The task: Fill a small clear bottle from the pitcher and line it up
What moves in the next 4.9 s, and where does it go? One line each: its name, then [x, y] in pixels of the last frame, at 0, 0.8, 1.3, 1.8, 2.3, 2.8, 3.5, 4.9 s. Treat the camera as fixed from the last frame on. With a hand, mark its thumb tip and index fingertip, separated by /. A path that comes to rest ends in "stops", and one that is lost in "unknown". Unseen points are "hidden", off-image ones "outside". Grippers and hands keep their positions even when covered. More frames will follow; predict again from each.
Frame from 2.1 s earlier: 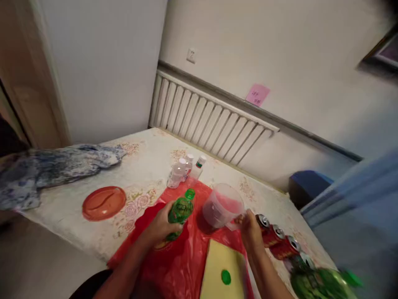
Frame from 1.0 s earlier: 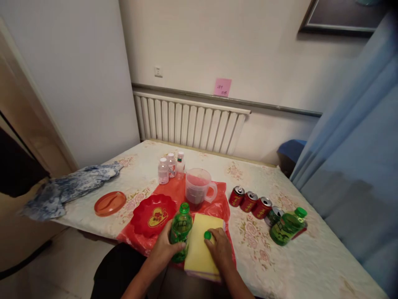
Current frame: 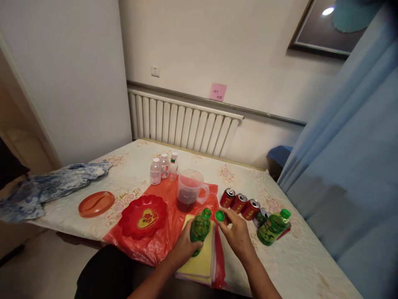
green plastic bottle: [200, 230] [205, 230] [205, 231] [205, 230] [205, 229] [229, 224] [262, 213] hidden
green bottle cap: [220, 216] [216, 215] [215, 216] [214, 216] [215, 215] [233, 207] [263, 201] hidden
left hand: [201, 245]/[200, 218] [203, 248]/[204, 221] [204, 248]/[204, 222] [204, 248]/[204, 220] [204, 246]/[205, 221] [223, 237]/[223, 217] [254, 225]/[252, 210] unknown
right hand: [220, 221]/[217, 211] [219, 219]/[211, 213] [219, 219]/[213, 220] [216, 218]/[212, 219] [216, 218]/[214, 205] [254, 245]/[249, 241] [277, 256]/[272, 257] [277, 257]/[272, 258]

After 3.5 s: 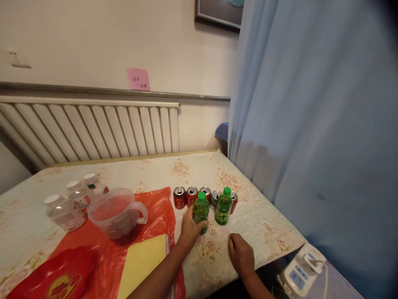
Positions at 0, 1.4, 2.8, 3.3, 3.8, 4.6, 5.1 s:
small clear bottle with green label: [97, 188] [97, 188] [97, 188] [97, 188] [95, 202] [66, 232] [55, 246]
white bottle cap: [90, 177] [90, 177] [90, 177] [90, 177] [91, 186] [55, 208] [32, 228]

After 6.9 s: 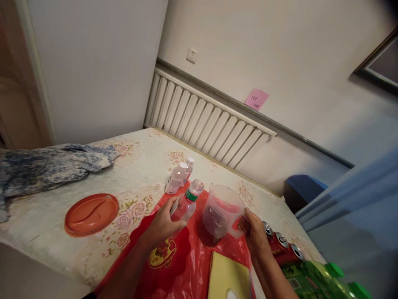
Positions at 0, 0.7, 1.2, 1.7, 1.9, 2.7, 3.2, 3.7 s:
translucent plastic pitcher: [221, 213] [239, 210] [242, 213] [244, 211] [245, 210] [247, 208] stops
right hand: [247, 208]/[249, 225] [263, 183]/[274, 201] [256, 180]/[271, 194] [251, 177]/[269, 189] [251, 177]/[269, 188] [253, 176]/[272, 185] stops

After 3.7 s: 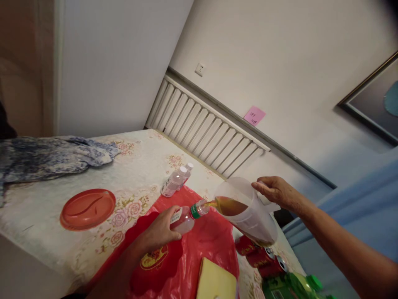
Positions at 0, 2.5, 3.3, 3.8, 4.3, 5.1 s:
translucent plastic pitcher: [247, 211] [215, 205] stops
small clear bottle with green label: [188, 217] [187, 218] [188, 220] [188, 220] [189, 220] [224, 257]
white bottle cap: hidden [222, 271] [208, 206] [207, 207] [207, 204] [243, 241]
left hand: [178, 235]/[184, 213] [179, 235]/[188, 213] [178, 239]/[188, 218] [179, 237]/[187, 219] [181, 235]/[190, 212] [222, 282]/[221, 243]
right hand: [250, 184]/[266, 194] [221, 285]/[217, 274] [210, 211]/[205, 204] [207, 211]/[199, 206] [201, 224]/[203, 202] [228, 278]/[230, 252]

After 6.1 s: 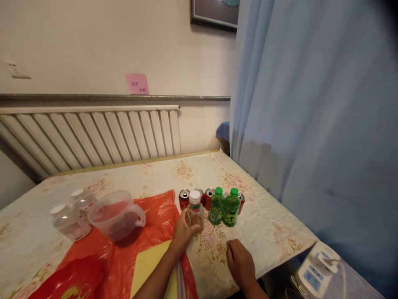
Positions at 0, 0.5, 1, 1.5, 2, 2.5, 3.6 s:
small clear bottle with green label: [195, 213] [201, 208] stops
white bottle cap: [195, 195] [201, 193] stops
left hand: [197, 226]/[193, 207] [205, 218]/[198, 204] [203, 225]/[201, 216] [201, 223]/[199, 215] [196, 233]/[196, 225] [167, 271]/[170, 260] [160, 279]/[160, 260]

